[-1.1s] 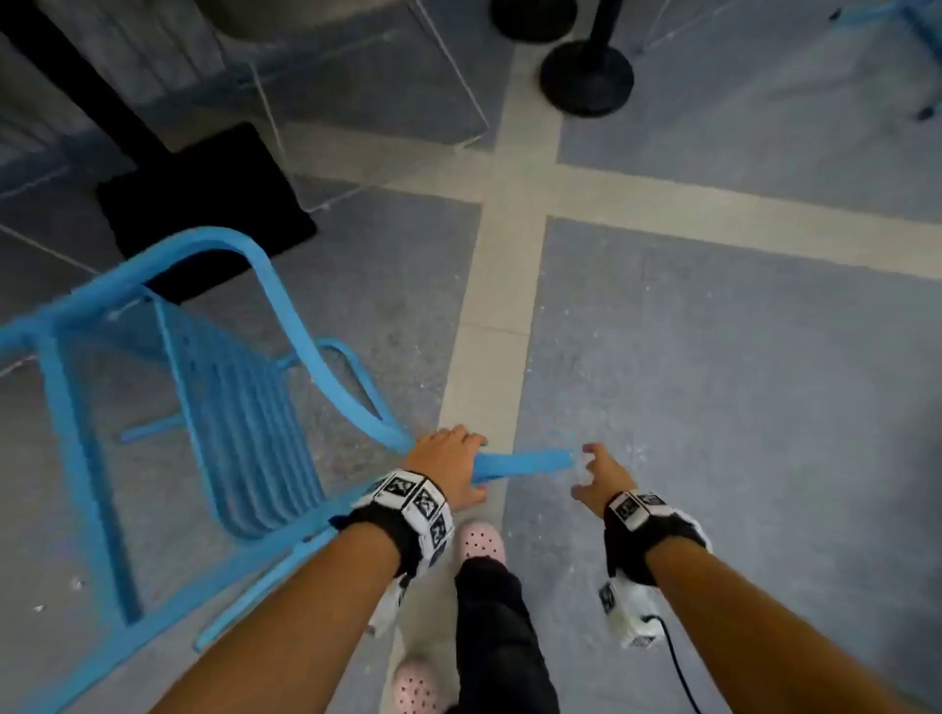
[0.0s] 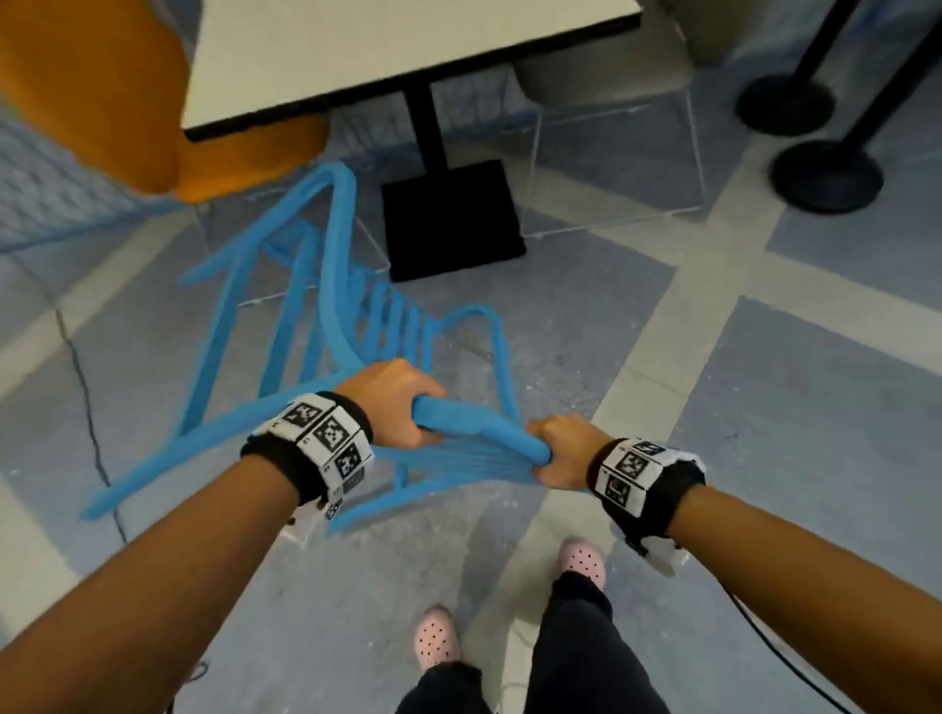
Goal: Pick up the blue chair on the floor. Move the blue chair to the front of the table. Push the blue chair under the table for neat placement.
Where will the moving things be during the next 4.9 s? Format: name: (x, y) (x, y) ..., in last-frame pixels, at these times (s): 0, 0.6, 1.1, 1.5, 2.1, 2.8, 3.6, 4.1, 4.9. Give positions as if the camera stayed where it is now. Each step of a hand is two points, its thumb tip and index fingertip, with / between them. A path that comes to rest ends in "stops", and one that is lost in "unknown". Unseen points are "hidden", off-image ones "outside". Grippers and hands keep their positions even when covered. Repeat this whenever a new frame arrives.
blue slatted chair: (346, 353) (25, 456) outside (10, 532) (65, 531) (298, 414) (414, 260) (384, 254) (408, 195)
left hand: (447, 433)/(427, 433) outside outside outside (20, 681)/outside (241, 546)/(227, 553) (365, 361)/(349, 346) (307, 340)/(287, 365) (333, 266)/(324, 285)
right hand: (534, 469)/(527, 455) (140, 540)/(151, 499) (90, 551)/(97, 544) (163, 508)/(164, 496) (265, 483)/(275, 474) (559, 493)/(561, 487) (531, 350)/(541, 328) (531, 318)/(540, 312) (554, 240)/(562, 235)

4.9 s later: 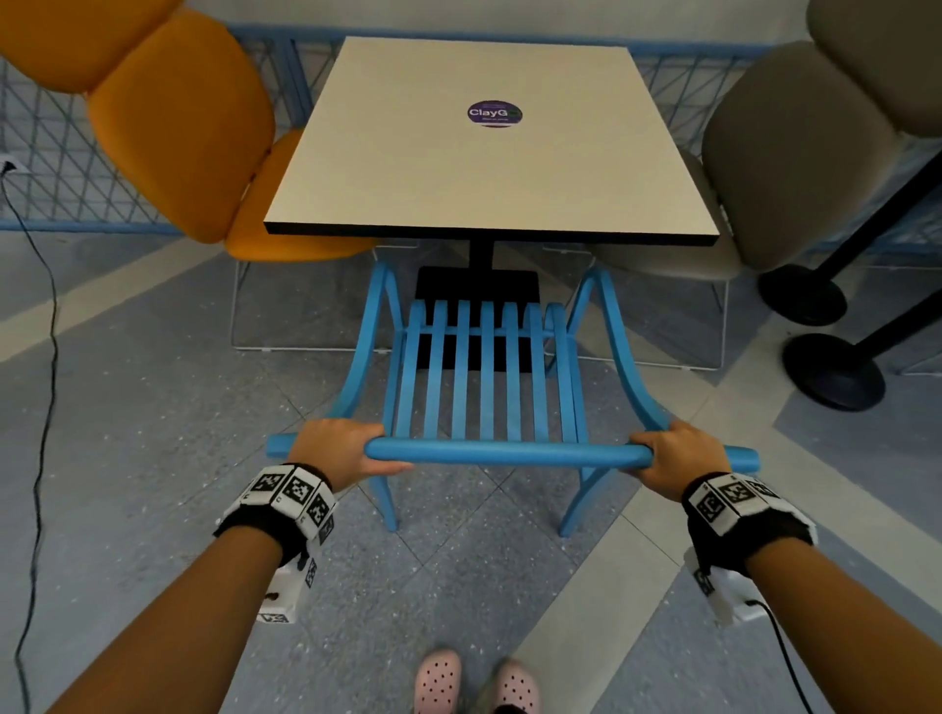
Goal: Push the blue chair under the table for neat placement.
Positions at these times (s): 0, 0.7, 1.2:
right hand: (619, 464)/(628, 457) (603, 476)/(614, 471) (590, 467)/(604, 458)

